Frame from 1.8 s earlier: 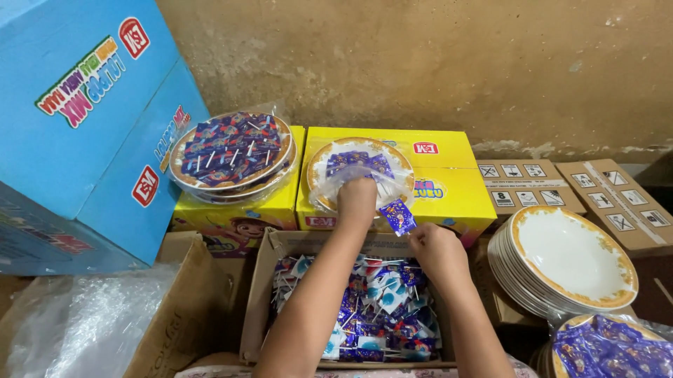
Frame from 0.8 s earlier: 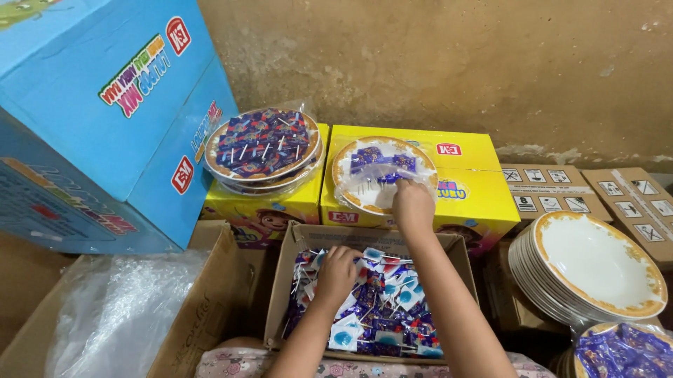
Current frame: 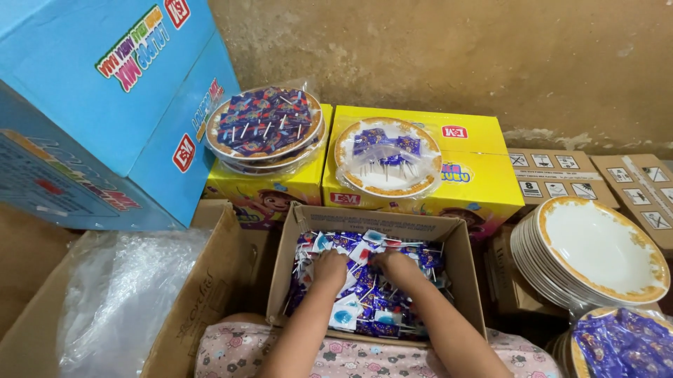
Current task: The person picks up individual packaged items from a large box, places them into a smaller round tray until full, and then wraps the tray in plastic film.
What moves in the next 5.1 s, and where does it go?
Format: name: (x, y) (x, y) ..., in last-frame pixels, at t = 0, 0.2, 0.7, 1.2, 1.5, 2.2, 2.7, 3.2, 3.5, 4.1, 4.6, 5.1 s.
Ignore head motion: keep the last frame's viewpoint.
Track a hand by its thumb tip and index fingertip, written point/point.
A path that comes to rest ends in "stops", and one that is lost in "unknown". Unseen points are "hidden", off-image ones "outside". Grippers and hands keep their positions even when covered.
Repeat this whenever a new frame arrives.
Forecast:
purple wrapped lollipop: hidden hidden hidden (400, 189) (400, 159) (393, 157) (393, 157) (393, 157) (393, 157) hidden hidden hidden
purple wrapped lollipop: hidden hidden hidden hidden hidden hidden hidden hidden hidden (396, 180) (398, 156) hidden
left hand: (343, 264)/(344, 262) (333, 272)/(335, 270) (340, 262)/(346, 263) (332, 238)/(340, 233) (335, 241)/(345, 235) (328, 254)/(330, 254) (328, 257)/(330, 252) (317, 254)/(317, 255) (313, 255)/(316, 257) (312, 262)/(315, 261) (329, 253)/(328, 255) (346, 233)/(346, 230)
right hand: (380, 263)/(374, 263) (368, 272)/(360, 264) (370, 269)/(371, 268) (428, 214)/(422, 219) (408, 171)/(413, 180) (379, 247)/(381, 244) (367, 266)/(365, 263) (398, 257)/(396, 258) (410, 258)/(411, 261) (414, 208)/(418, 206) (406, 170)/(411, 174) (398, 205)/(398, 225)

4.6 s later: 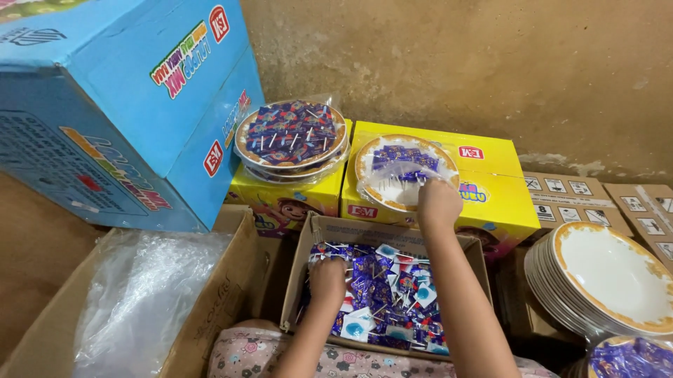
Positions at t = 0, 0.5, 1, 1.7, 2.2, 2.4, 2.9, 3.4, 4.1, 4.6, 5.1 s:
purple wrapped lollipop: hidden (393, 224) (406, 209) (386, 162) (380, 160) stops
purple wrapped lollipop: hidden hidden hidden hidden hidden hidden hidden hidden (408, 220) (421, 178) (418, 180)
purple wrapped lollipop: hidden hidden hidden hidden hidden hidden hidden (382, 277) (378, 243) (382, 241) (376, 227)
left hand: (343, 270)/(342, 272) (368, 253)/(368, 249) (398, 264)/(393, 251) (393, 281)/(389, 265) (370, 269)/(371, 267) (369, 272)/(378, 269) (360, 285)/(364, 286) (367, 265)/(367, 264) (351, 240)/(352, 240) stops
right hand: (426, 191)/(431, 195) (420, 226)/(418, 247) (409, 237)/(412, 252) (405, 185)/(406, 197) (412, 272)/(414, 269) (401, 283)/(392, 274) (392, 290)/(384, 281) (415, 287)/(413, 289) (438, 236)/(439, 238) (427, 190)/(426, 194) (399, 221)/(398, 218)

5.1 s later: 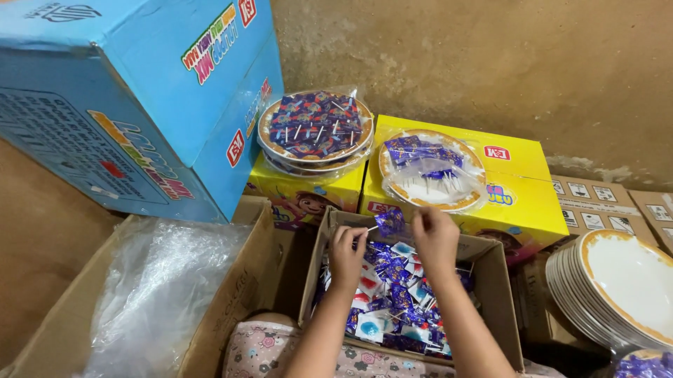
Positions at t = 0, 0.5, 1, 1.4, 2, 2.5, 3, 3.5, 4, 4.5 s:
purple wrapped lollipop: (390, 220) (417, 220) (435, 179) (429, 174) (433, 174) hidden hidden hidden hidden hidden
left hand: (366, 233)/(366, 231) (387, 254)/(390, 243) (382, 252)/(389, 249) (383, 252)/(390, 250) (386, 254)/(390, 255) (388, 255)/(392, 257) (375, 264)/(375, 262) (373, 275)/(379, 263) (370, 277)/(367, 272) (382, 280)/(366, 254)
right hand: (416, 215)/(415, 213) (414, 240)/(411, 244) (441, 191)/(439, 195) (437, 184)/(434, 177) (445, 182)/(444, 181) (428, 193)/(430, 195) (453, 229)/(444, 222) (400, 284)/(384, 270) (389, 289)/(389, 285) (382, 297)/(387, 290)

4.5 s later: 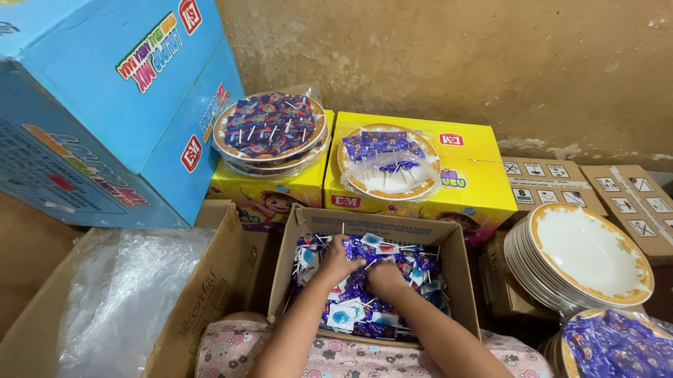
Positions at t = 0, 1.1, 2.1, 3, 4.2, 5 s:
purple wrapped lollipop: (360, 250) (413, 188) (405, 185) (405, 185) hidden hidden
purple and white wrapped red lollipop: hidden hidden hidden (408, 257) (416, 195) (420, 196)
purple and white wrapped red lollipop: hidden hidden hidden hidden (404, 284) (405, 197)
left hand: (364, 264)/(347, 241) (407, 205)/(415, 196) (418, 229)/(426, 218) (372, 278)/(380, 271) (408, 287)/(411, 287) (402, 214)/(407, 209)
right hand: (368, 283)/(372, 276) (439, 197)/(434, 191) (430, 245)/(428, 234) (407, 266)/(410, 241) (431, 194)/(432, 196) (468, 244)/(461, 240)

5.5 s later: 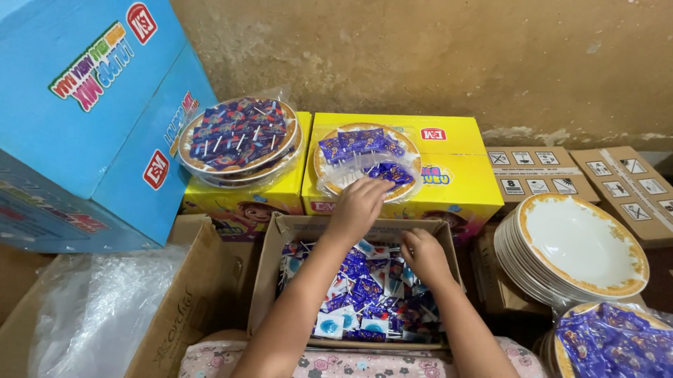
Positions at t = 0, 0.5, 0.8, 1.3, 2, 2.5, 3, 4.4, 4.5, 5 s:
purple and white wrapped red lollipop: hidden hidden hidden (372, 250) (396, 180) (389, 183) (382, 186) hidden hidden hidden
purple and white wrapped red lollipop: hidden hidden hidden hidden (353, 252) (363, 251) (359, 244) (378, 185) stops
left hand: (384, 194)/(395, 184) (345, 273)/(353, 269) (341, 271)/(344, 272) (351, 267)/(350, 265) (355, 258)/(344, 250) (359, 255)/(357, 249) (353, 251)/(348, 239) (337, 272)/(341, 264) (351, 288)/(342, 271) (356, 290)/(345, 281)
right hand: (400, 243)/(400, 237) (374, 301)/(363, 285) (380, 289)/(372, 282) (383, 252)/(382, 238) (395, 194)/(391, 194) (389, 200)/(384, 196) (371, 245)/(367, 240) (351, 286)/(338, 260) (353, 286)/(343, 258) (367, 259)/(365, 244)

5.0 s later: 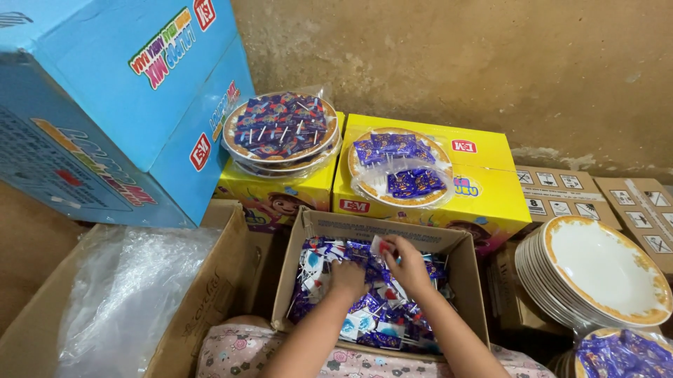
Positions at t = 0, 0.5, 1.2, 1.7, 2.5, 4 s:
purple and white wrapped red lollipop: (382, 249) (407, 190) (403, 186) hidden hidden hidden
purple wrapped lollipop: hidden hidden (378, 247) (422, 186) (413, 178) hidden
left hand: (368, 285)/(358, 275) (363, 278)/(364, 281) (372, 246)/(377, 243) (347, 232)/(357, 229) (345, 253)/(344, 248) (348, 272)/(340, 266)
right hand: (385, 254)/(384, 240) (410, 206)/(404, 204) (394, 241)/(381, 232) (429, 196)/(427, 194) (388, 200)/(386, 191) (419, 206)/(412, 199)

